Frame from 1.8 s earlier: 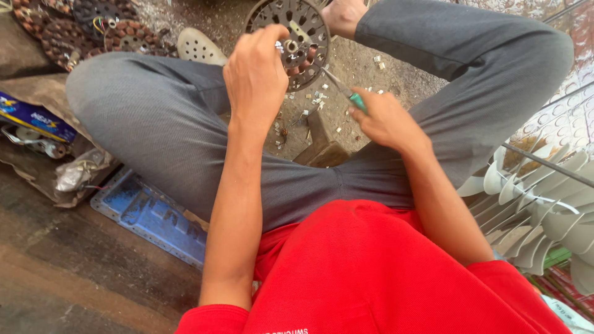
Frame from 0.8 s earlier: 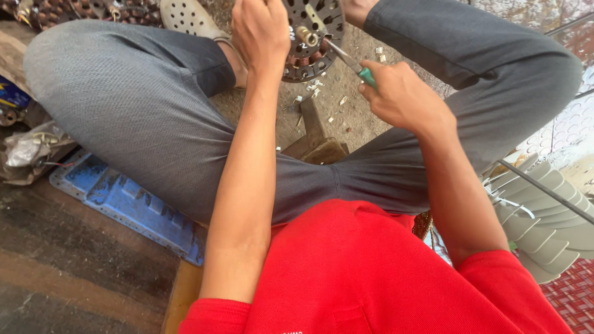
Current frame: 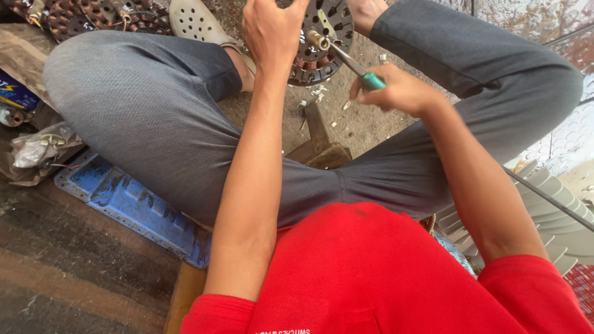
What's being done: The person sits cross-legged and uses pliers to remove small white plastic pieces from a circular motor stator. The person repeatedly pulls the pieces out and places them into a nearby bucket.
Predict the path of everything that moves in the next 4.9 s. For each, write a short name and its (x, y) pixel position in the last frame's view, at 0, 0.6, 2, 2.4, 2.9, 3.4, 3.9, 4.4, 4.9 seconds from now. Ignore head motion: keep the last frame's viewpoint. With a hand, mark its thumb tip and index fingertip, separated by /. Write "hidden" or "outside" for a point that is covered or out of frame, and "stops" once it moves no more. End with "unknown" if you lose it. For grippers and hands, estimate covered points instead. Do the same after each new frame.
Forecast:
green-handled needle-nose pliers: (364, 77) (364, 71) (334, 95) (342, 91) (346, 76) (344, 86) (335, 96) (343, 84) (350, 85)
round slotted metal motor stator: (312, 39) (314, 24) (309, 27) (310, 26) (309, 25) (310, 25) (313, 28) (311, 27) (307, 28)
small copper wire coil: hidden hidden hidden hidden hidden hidden hidden (328, 52) (333, 40)
right hand: (362, 101)/(356, 98) (362, 96)/(359, 88) (340, 122)/(318, 107) (341, 117)/(331, 100) (357, 91)/(361, 78) (337, 118)/(333, 98) (328, 107)/(319, 103) (332, 97)/(345, 103) (329, 101)/(328, 99)

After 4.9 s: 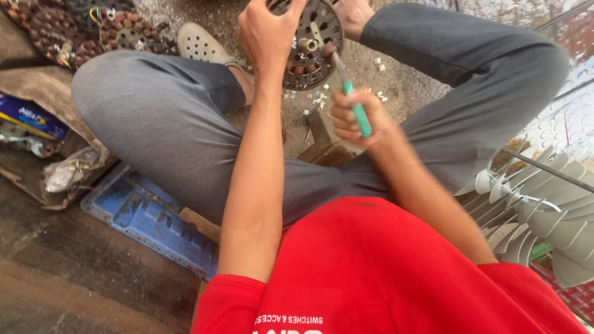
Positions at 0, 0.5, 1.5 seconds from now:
green-handled needle-nose pliers: (348, 89) (375, 67) (357, 85)
small copper wire coil: (328, 49) (384, 17) hidden
right hand: (330, 106)/(328, 104) (362, 83)/(354, 90) (354, 96)/(343, 96)

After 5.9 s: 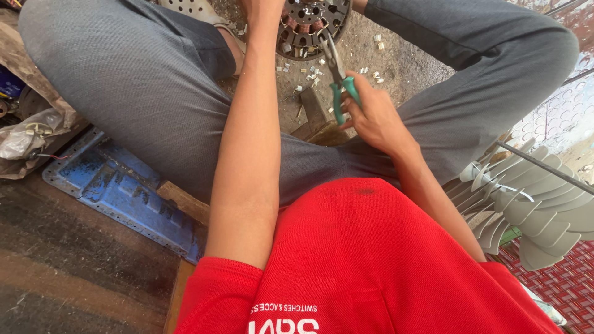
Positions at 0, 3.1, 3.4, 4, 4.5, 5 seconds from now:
green-handled needle-nose pliers: (340, 81) (376, 33) outside (391, 36) (379, 44) (335, 81)
right hand: (349, 99)/(341, 75) (373, 83)/(339, 37) outside (370, 50)/(371, 35) (350, 59)/(342, 54) (332, 100)/(323, 93)

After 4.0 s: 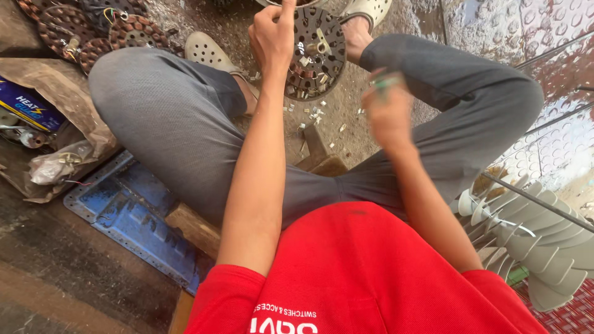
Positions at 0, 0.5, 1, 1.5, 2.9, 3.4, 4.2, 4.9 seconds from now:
green-handled needle-nose pliers: (382, 85) (372, 93) (335, 122) (338, 111) (329, 108) (332, 101) (337, 82) (340, 84)
round slotted metal motor stator: (306, 54) (305, 54) (305, 54) (299, 59) (303, 63) (305, 57) (300, 47) (298, 39)
left hand: outside/(288, 25) outside/(275, 32) (306, 6)/(291, 10) (282, 24)/(273, 33) (283, 26)/(271, 32) (283, 20)/(274, 26) (273, 8)/(275, 26) (274, 5)/(271, 16)
right hand: (365, 97)/(365, 85) (347, 105)/(341, 100) (332, 139)/(325, 132) (339, 125)/(349, 125) (330, 113)/(340, 103) (323, 116)/(326, 109) (345, 99)/(352, 88) (344, 106)/(327, 103)

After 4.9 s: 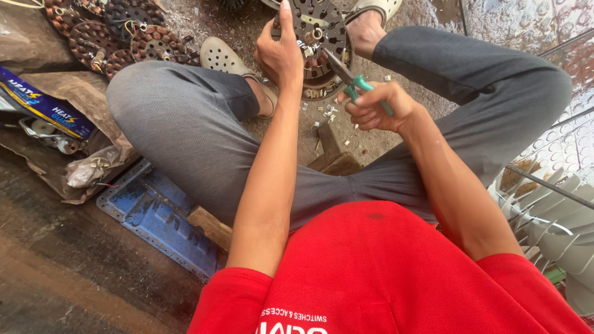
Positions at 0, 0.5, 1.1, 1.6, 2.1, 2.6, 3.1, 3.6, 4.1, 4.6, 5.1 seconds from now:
green-handled needle-nose pliers: (352, 82) (353, 72) (354, 80) (342, 87) (336, 93) (336, 97) (356, 114) (346, 92) (348, 75) (346, 57) (337, 81)
round slotted metal motor stator: (309, 39) (306, 39) (309, 40) (310, 37) (307, 37) (309, 38) (312, 39) (310, 38) (318, 33) (310, 15) (309, 32)
left hand: (284, 7)/(282, 18) (280, 9)/(276, 18) (285, 7)/(276, 15) (286, 5)/(275, 15) (285, 4)/(274, 15) (287, 5)/(275, 15) (290, 7)/(282, 14) (289, 6)/(281, 14) outside/(283, 6) outside outside/(279, 7)
right hand: (356, 103)/(339, 101) (357, 76)/(367, 74) (348, 98)/(355, 92) (345, 113)/(335, 91) (328, 121)/(322, 86) (334, 126)/(334, 85) (359, 135)/(349, 131) (355, 117)/(341, 108) (363, 85)/(337, 87) (346, 72)/(338, 46) (340, 107)/(331, 97)

